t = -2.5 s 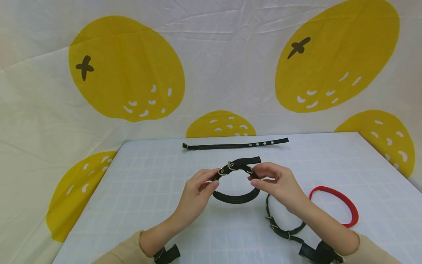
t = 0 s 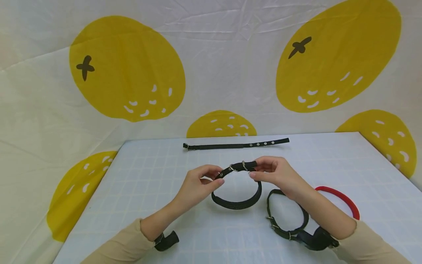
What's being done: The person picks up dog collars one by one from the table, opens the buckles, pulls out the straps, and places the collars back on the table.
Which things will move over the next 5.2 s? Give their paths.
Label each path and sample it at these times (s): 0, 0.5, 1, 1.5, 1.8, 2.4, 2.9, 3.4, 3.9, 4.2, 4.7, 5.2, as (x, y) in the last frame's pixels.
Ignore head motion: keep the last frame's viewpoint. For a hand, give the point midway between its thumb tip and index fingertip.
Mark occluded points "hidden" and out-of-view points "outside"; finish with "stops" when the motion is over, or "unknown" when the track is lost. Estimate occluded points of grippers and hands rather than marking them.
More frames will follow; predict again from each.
black dog collar: (237, 205) (241, 210) (240, 207) (240, 205) (241, 203) (241, 203) (237, 191) (235, 173) (237, 159) (237, 153) (237, 147) (236, 150)
left hand: (224, 178) (233, 183) (229, 183) (225, 183) (221, 182) (213, 176) (196, 158) (181, 150) (177, 147) stops
right hand: (250, 172) (246, 178) (248, 174) (251, 172) (254, 169) (258, 167) (266, 160) (280, 145) (295, 135) (298, 133) (293, 134) (289, 135)

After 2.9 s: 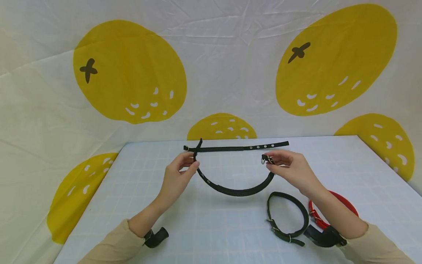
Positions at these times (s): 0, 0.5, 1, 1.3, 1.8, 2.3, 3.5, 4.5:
black dog collar: (237, 192) (236, 174) (237, 161) (237, 155) (238, 149) (236, 152) stops
left hand: (197, 160) (182, 151) (178, 149) (176, 148) (177, 147) (179, 149) (180, 152) (176, 154)
right hand: (267, 162) (280, 147) (295, 137) (297, 136) (293, 137) (288, 138) (285, 142) (291, 145)

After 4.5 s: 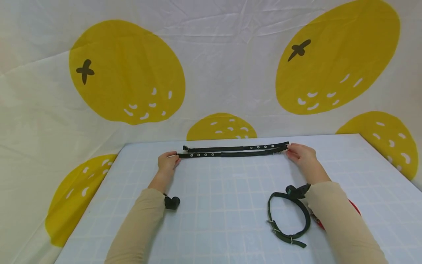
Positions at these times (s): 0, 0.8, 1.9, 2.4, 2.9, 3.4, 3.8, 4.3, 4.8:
dark green dog collar: (290, 197) (290, 197) (290, 197) (290, 197) (288, 197) (287, 196) (284, 193) (277, 184) (267, 174)
left hand: (175, 155) (173, 163) (236, 184) (264, 195) (275, 201) (272, 201) (269, 197) (257, 191) (248, 181)
right hand: (291, 144) (300, 148) (297, 193) (293, 201) (291, 202) (290, 201) (286, 197) (276, 187) (267, 176)

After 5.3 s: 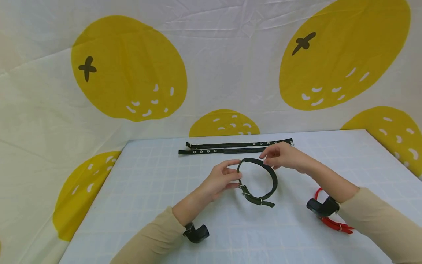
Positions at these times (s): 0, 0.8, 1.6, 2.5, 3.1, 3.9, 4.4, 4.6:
dark green dog collar: (261, 163) (247, 152) (249, 162) (247, 182) (246, 187) (249, 198) (245, 204) (243, 202)
left hand: (241, 169) (226, 159) (228, 161) (247, 169) (243, 172) (238, 167) stops
right hand: (263, 162) (251, 182) (254, 165) (250, 169) (249, 172) (249, 171) (249, 175) (250, 172)

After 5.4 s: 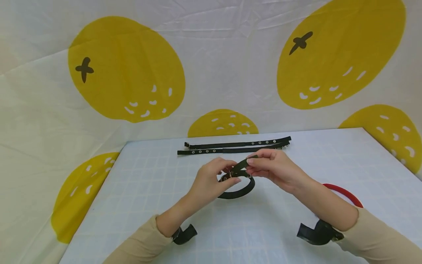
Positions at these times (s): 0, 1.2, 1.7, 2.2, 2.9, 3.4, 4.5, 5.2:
dark green dog collar: (238, 194) (237, 197) (239, 202) (238, 202) (237, 196) (237, 197) (238, 200) (237, 207)
left hand: (239, 176) (234, 180) (236, 179) (236, 178) (230, 175) (226, 174) (225, 175) (231, 177)
right hand: (249, 162) (265, 159) (263, 160) (254, 170) (251, 175) (254, 173) (255, 174) (247, 179)

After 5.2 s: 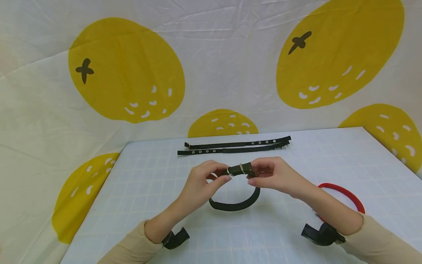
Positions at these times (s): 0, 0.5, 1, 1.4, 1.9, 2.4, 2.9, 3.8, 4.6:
dark green dog collar: (237, 207) (238, 204) (240, 201) (241, 199) (242, 192) (240, 170) (239, 159) (239, 145) (238, 157)
left hand: (231, 177) (236, 182) (234, 183) (227, 181) (209, 169) (180, 147) (173, 145) (174, 149) (180, 152)
right hand: (247, 179) (243, 181) (248, 181) (254, 177) (270, 166) (288, 148) (303, 134) (300, 135) (290, 142)

